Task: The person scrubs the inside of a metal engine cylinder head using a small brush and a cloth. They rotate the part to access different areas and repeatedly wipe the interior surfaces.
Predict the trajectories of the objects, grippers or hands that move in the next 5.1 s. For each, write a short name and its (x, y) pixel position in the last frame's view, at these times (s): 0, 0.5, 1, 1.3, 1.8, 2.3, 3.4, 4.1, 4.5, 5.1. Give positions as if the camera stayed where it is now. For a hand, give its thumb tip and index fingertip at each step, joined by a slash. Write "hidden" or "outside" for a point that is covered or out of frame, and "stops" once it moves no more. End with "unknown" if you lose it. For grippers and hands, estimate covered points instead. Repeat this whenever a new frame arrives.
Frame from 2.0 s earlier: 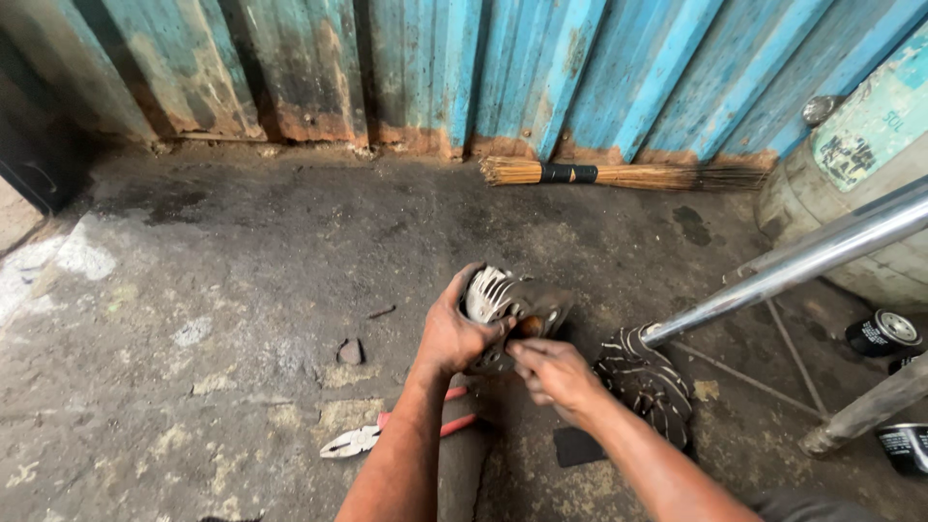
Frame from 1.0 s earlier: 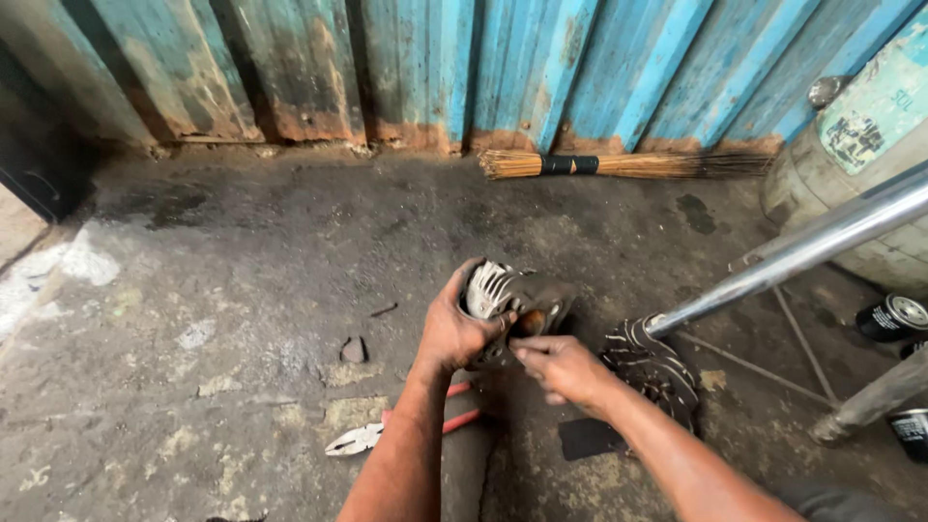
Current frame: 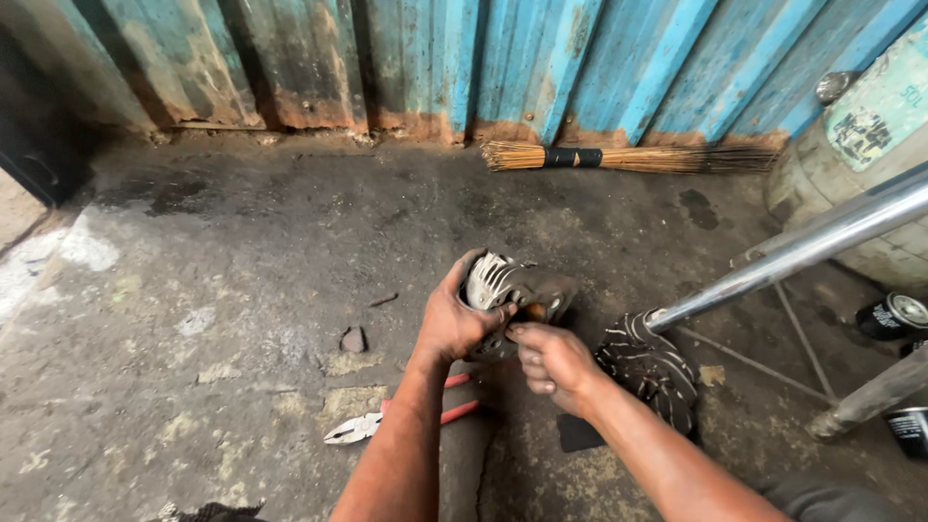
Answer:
finned metal engine cylinder head: (513, 302) (512, 307) (513, 307) (510, 305) (507, 308) (508, 308) (485, 309) (505, 316) (504, 313) (503, 308)
flat grey metal scraper: (515, 328) hidden hidden hidden (512, 341) (512, 347) hidden (548, 353) (529, 334) (534, 327)
left hand: (514, 310)/(483, 254) (512, 314)/(480, 258) (515, 312)/(483, 257) (512, 312)/(481, 257) (510, 313)/(480, 258) (510, 313)/(478, 258) (471, 309)/(437, 262) (506, 320)/(474, 261) (509, 317)/(475, 259) (510, 313)/(474, 256)
right hand: (520, 332)/(512, 340) (537, 338)/(537, 338) (518, 345)/(515, 338) (578, 319)/(583, 297) (519, 346)/(509, 338) (508, 349)/(506, 341) (576, 360)/(575, 357) (560, 359)/(556, 343) (543, 345)/(533, 340) (554, 341)/(542, 329)

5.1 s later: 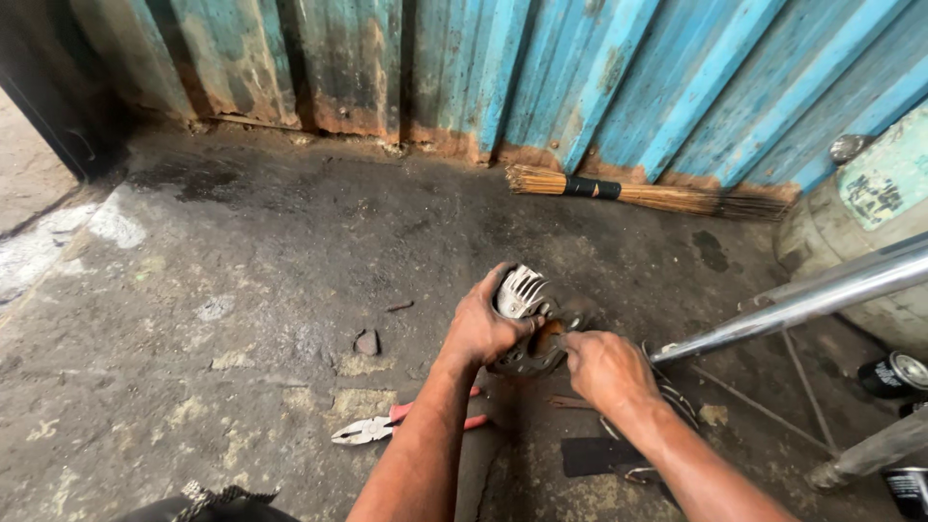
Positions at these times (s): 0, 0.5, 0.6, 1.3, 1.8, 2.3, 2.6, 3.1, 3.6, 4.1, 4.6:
dark striped cloth: (674, 406) (674, 406) (674, 406) (674, 406) (674, 406) (674, 406) (674, 406) (645, 407) (641, 416) (586, 349) (648, 400)
flat grey metal scraper: (560, 341) (559, 339) (558, 341) (559, 337) (556, 328) (556, 331) (559, 329) (621, 478) stops
right hand: (579, 356)/(567, 343) (578, 361)/(567, 344) (578, 360)/(564, 347) (575, 353)/(563, 341) (578, 345)/(563, 338) (571, 351)/(564, 345) (574, 348)/(563, 338) (650, 406)/(651, 400) (615, 388)/(614, 381) (558, 395)/(551, 363) (642, 339)/(651, 344)

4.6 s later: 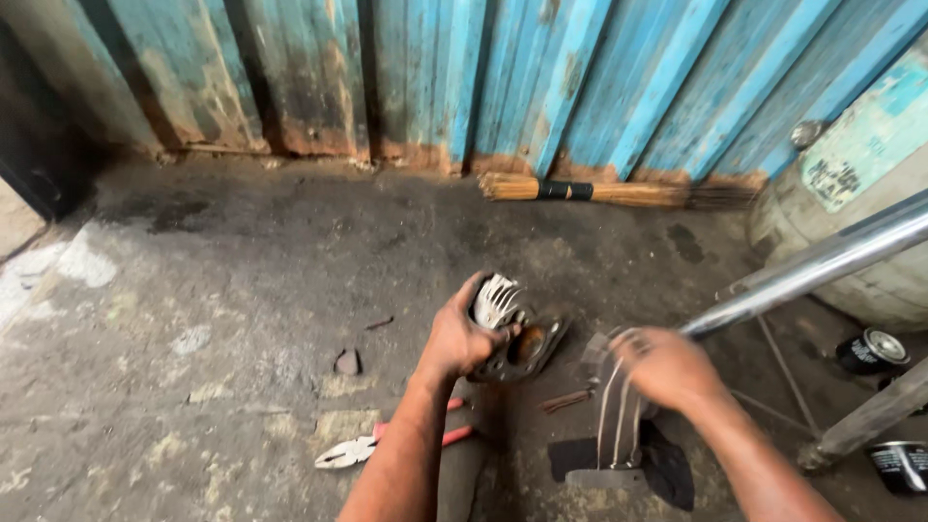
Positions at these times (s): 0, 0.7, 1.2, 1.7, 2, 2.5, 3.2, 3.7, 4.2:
dark striped cloth: (619, 402) (576, 401) (531, 362) (533, 443) (531, 437) (523, 481) stops
small rust-colored stick brush: (566, 400) (566, 400) (566, 400) (566, 400) (566, 400) (566, 400) (556, 392) (522, 334) (513, 340)
left hand: (518, 331)/(487, 277) (516, 332)/(484, 279) (517, 333)/(483, 280) (519, 333)/(487, 280) (522, 334)/(489, 279) (518, 333)/(475, 274) (497, 339)/(506, 286) (517, 312)/(512, 285) (517, 313)/(516, 285)
right hand: (613, 341)/(623, 346) (585, 417)/(554, 392) (514, 388)/(508, 360) (540, 409)/(528, 363) (513, 389)/(507, 379) (555, 420)/(563, 417) (572, 404)/(570, 397) (537, 359)/(528, 341) (525, 392)/(516, 334)

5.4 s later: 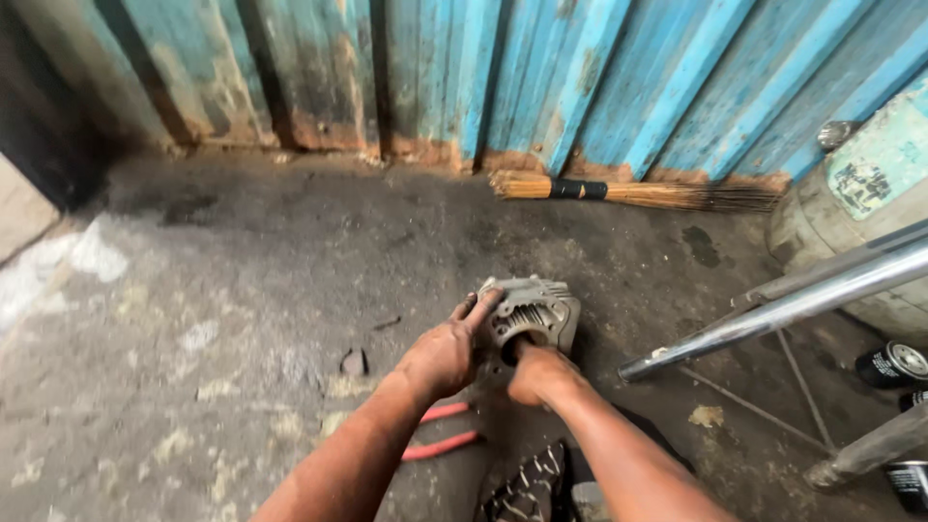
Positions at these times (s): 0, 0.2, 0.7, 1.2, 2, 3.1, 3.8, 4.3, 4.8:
small rust-colored stick brush: (523, 348) (531, 368) (525, 366) (531, 372) (538, 372) (518, 359) (526, 357) (531, 356) (541, 366)
left hand: (492, 354)/(504, 293) (493, 356)/(489, 289) stops
right hand: (528, 388)/(517, 328) (542, 424)/(527, 359) (524, 427)/(519, 353) (552, 438)/(535, 366) (546, 443)/(538, 363) (499, 419)/(517, 353) (498, 414)/(515, 405) (535, 425)/(544, 384) (542, 430)/(544, 359)

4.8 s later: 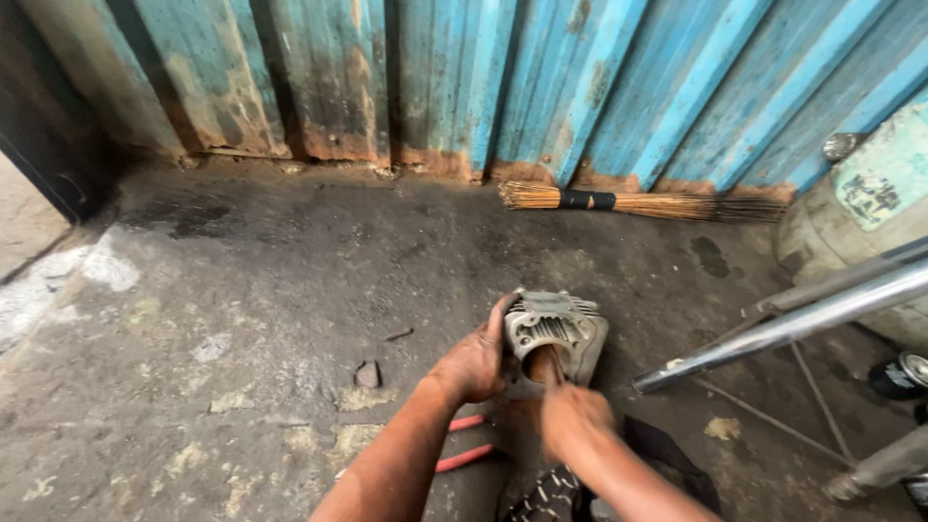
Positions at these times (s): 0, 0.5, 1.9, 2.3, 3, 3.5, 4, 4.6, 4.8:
right hand: (557, 431)/(558, 361) (581, 447)/(579, 365) (583, 377)/(579, 371) (553, 393)/(550, 372) (554, 420)/(548, 361) (549, 425)/(553, 392) (550, 411)/(552, 362) (584, 437)/(576, 372) (551, 397)/(552, 379)

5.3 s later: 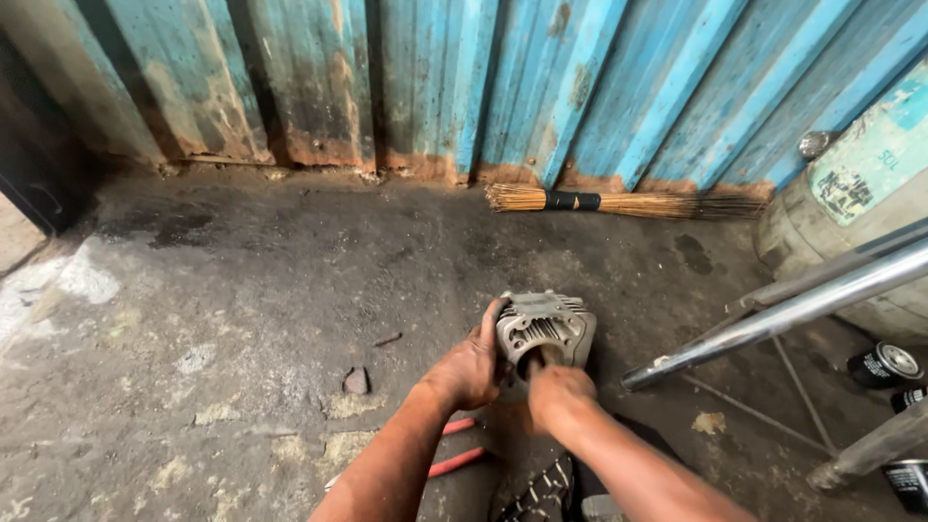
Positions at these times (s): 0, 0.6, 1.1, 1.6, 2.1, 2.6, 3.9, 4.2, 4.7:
dark striped cloth: (538, 493) (538, 493) (538, 493) (538, 493) (538, 493) (538, 493) (534, 459) (543, 453) (569, 447)
right hand: (541, 413)/(537, 372) (524, 429)/(538, 365) (507, 418)/(517, 381) (507, 415)/(517, 381) (518, 425)/(516, 388) (541, 446)/(544, 392) (529, 420)/(530, 376) (538, 414)/(530, 373) (565, 401)/(587, 373)

